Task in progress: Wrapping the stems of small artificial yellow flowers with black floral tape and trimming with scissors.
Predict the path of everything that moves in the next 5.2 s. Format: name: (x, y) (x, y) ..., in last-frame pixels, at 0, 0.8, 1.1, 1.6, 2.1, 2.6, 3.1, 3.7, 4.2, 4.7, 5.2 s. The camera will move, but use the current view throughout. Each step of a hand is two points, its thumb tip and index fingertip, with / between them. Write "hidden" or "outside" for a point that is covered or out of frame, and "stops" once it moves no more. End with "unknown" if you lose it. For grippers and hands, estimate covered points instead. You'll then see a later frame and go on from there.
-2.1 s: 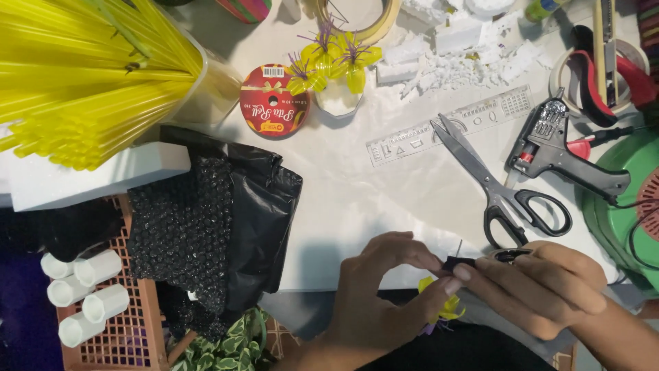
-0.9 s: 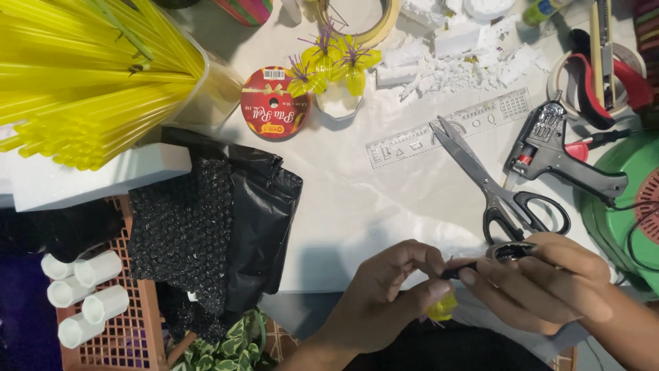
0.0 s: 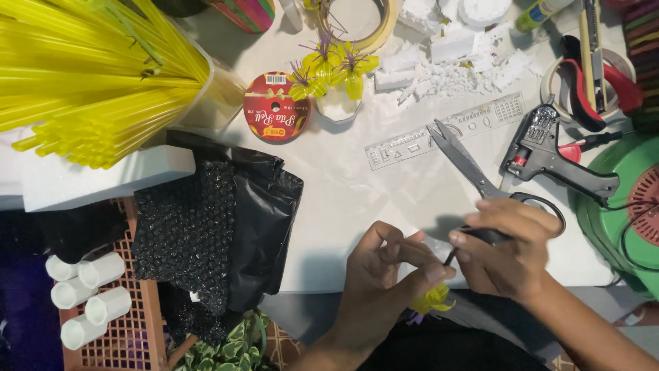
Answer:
small yellow artificial flower with wire stem: (432, 295) (471, 246) (464, 236) (494, 227) (497, 219) (486, 219) (495, 210) (503, 208) (487, 216) hidden hidden
black tape roll: (487, 236) (419, 212) (419, 212) (428, 244) (445, 229) (455, 226) (447, 217) (438, 221) (433, 231) (456, 222) (453, 211)
left hand: (442, 266)/(404, 256) (456, 246)/(429, 243) (448, 239)/(424, 191) (430, 224)/(440, 217) (470, 232)/(458, 214) (449, 225)/(445, 218) (451, 210)/(453, 206) (454, 210)/(460, 213) (450, 218)/(445, 210) (441, 229)/(443, 204) (441, 214)/(451, 205)
right hand: (451, 244)/(460, 233) (443, 225)/(443, 226) (440, 233)/(434, 233) (467, 224)/(437, 210) (478, 221)/(455, 202) (480, 222)/(459, 206) (473, 213)/(476, 205) (478, 205)/(476, 208) (465, 201)/(471, 201) (461, 201)/(458, 199) (451, 202)/(455, 200)

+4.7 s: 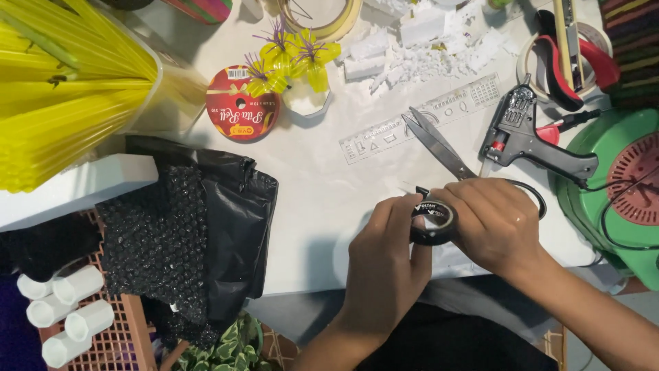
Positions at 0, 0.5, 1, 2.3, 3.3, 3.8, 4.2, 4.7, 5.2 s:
small yellow artificial flower with wire stem: hidden hidden hidden (448, 217) (482, 222) (438, 209) (438, 216) (438, 224) (469, 225)
black tape roll: (432, 222) (427, 213) (422, 168) (428, 235) (428, 245) (445, 261) (459, 173) (427, 191) (423, 234)
left hand: (420, 227)/(420, 201) (417, 214)/(427, 204) (442, 188)/(408, 189) (462, 188)/(421, 201) (456, 253)/(433, 218) (435, 247)/(428, 217) (490, 172)/(428, 183) (499, 150)/(411, 168) (431, 235)/(445, 201)
right hand: (439, 197)/(437, 193) (429, 198)/(433, 196) (426, 202)/(434, 204) (448, 213)/(442, 216) (460, 211)/(459, 207) (442, 206)/(438, 197) (441, 213)/(454, 220) (440, 216)/(436, 221) (453, 216)/(453, 207)

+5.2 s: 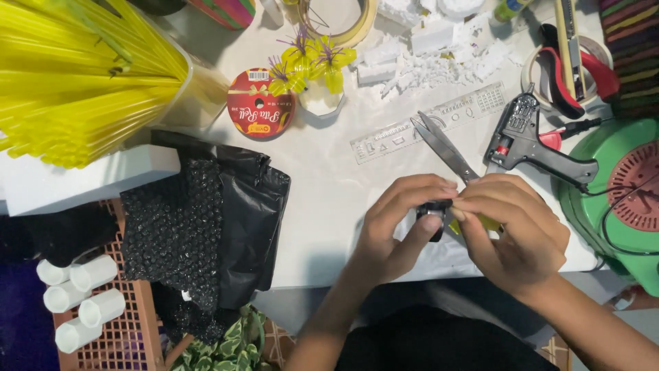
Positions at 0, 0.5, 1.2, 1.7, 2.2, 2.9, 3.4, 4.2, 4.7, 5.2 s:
small yellow artificial flower with wire stem: (474, 220) (453, 207) (437, 220) (427, 219) (417, 219) (414, 229) (399, 233) (398, 230) (416, 239) (415, 248)
black tape roll: (430, 221) (407, 224) (395, 221) (402, 215) (408, 238) (399, 242) (395, 243) (395, 236) (386, 233) (383, 234)
left hand: (437, 225)/(451, 195) (421, 207)/(428, 206) (418, 209)/(421, 211) (413, 216)/(413, 211) (419, 224)/(410, 225) (408, 230)/(404, 230) (403, 229)/(398, 231) (416, 228)/(402, 222) (398, 227)/(405, 226) (402, 221)/(413, 233)
right hand: (459, 211)/(459, 202) (446, 196)/(455, 196) (439, 200)/(433, 185) (430, 187)/(428, 187) (421, 193)/(424, 193) (416, 205)/(424, 205) (414, 205)/(430, 209) (406, 208)/(427, 215) (391, 202)/(414, 214) (403, 209)/(399, 214)

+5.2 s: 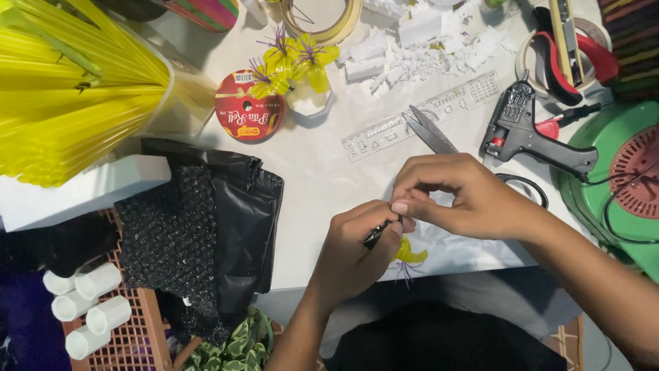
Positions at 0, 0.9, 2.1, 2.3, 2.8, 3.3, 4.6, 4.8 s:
small yellow artificial flower with wire stem: (408, 248) (411, 222) (414, 215) (415, 220) (404, 235) (402, 238) (396, 237) (396, 240)
black tape roll: (376, 235) (386, 229) (382, 230) (379, 229) (370, 239) (372, 249) (381, 253) (382, 253)
left hand: (395, 222)/(406, 232) (409, 221)/(399, 208) (399, 228)/(399, 204) (392, 224)/(397, 206) (385, 233)/(389, 227) (390, 245)/(390, 232) (397, 258)/(384, 231) (397, 257)/(384, 231)
right hand: (395, 210)/(391, 214) (398, 202)/(394, 198) (406, 193)/(398, 191) (405, 195)/(384, 183) (410, 191)/(396, 195) (403, 196)/(394, 199) (395, 202)/(417, 213) (392, 203)/(417, 215)

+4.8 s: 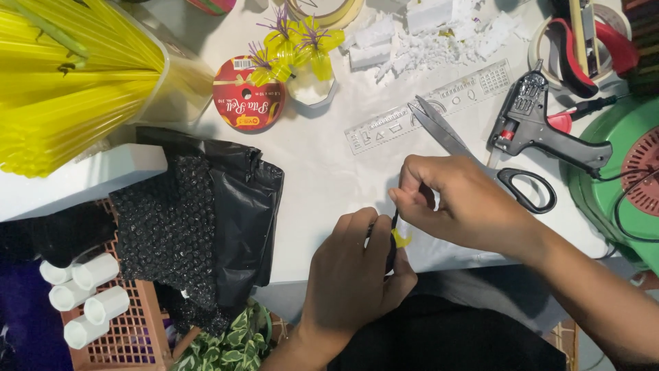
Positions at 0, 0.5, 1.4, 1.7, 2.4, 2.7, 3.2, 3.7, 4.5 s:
small yellow artificial flower with wire stem: (398, 234) (401, 238) (413, 257) (405, 249) (402, 246) (397, 239) stops
black tape roll: (383, 247) (387, 251) (385, 263) (385, 258) (388, 258) (385, 254) (377, 252) (372, 243) (372, 243)
left hand: (399, 251)/(386, 224) (401, 253)/(386, 229) (398, 259)/(397, 243) (399, 255)/(395, 242) (403, 255)/(393, 236) (403, 254)/(388, 230) (394, 256)/(387, 229) (386, 243)/(387, 228) (383, 244)/(384, 223)
right hand: (395, 195)/(420, 208) (388, 191)/(418, 205) (409, 240)/(404, 235) (407, 230)/(404, 226) (403, 225)/(396, 227) (399, 225)/(402, 226) (396, 221)/(394, 224) (398, 212)/(398, 223) (388, 210)/(395, 222)

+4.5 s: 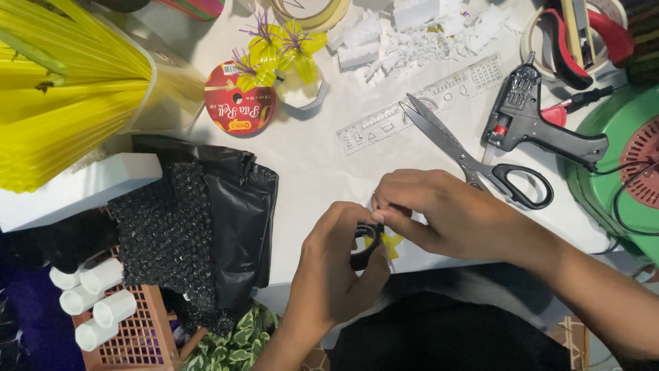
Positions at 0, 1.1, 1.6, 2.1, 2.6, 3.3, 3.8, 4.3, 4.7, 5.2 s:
small yellow artificial flower with wire stem: (389, 241) (395, 229) (392, 232) (392, 226) (385, 230) (392, 237) (395, 230) (390, 220) (391, 227) (396, 216)
black tape roll: (364, 245) (367, 240) (366, 240) (373, 236) (380, 246) (364, 255) (368, 251) (369, 245) (363, 245) (350, 208)
left hand: (375, 247)/(375, 226) (375, 246)/(381, 222) (375, 249)/(380, 219) (385, 246)/(376, 235) (397, 255)/(373, 224) (385, 270)/(358, 246) (383, 266)/(367, 231) (381, 258)/(373, 225) (375, 256)/(362, 233) (381, 204)/(364, 187)
right hand: (377, 213)/(386, 224) (381, 197)/(414, 207) (380, 196)/(409, 208) (382, 190)/(416, 201) (376, 190)/(407, 202) (378, 213)/(371, 213) (372, 204)/(372, 207) (372, 196)/(369, 199) (377, 200)/(372, 198) (391, 179)/(365, 152)

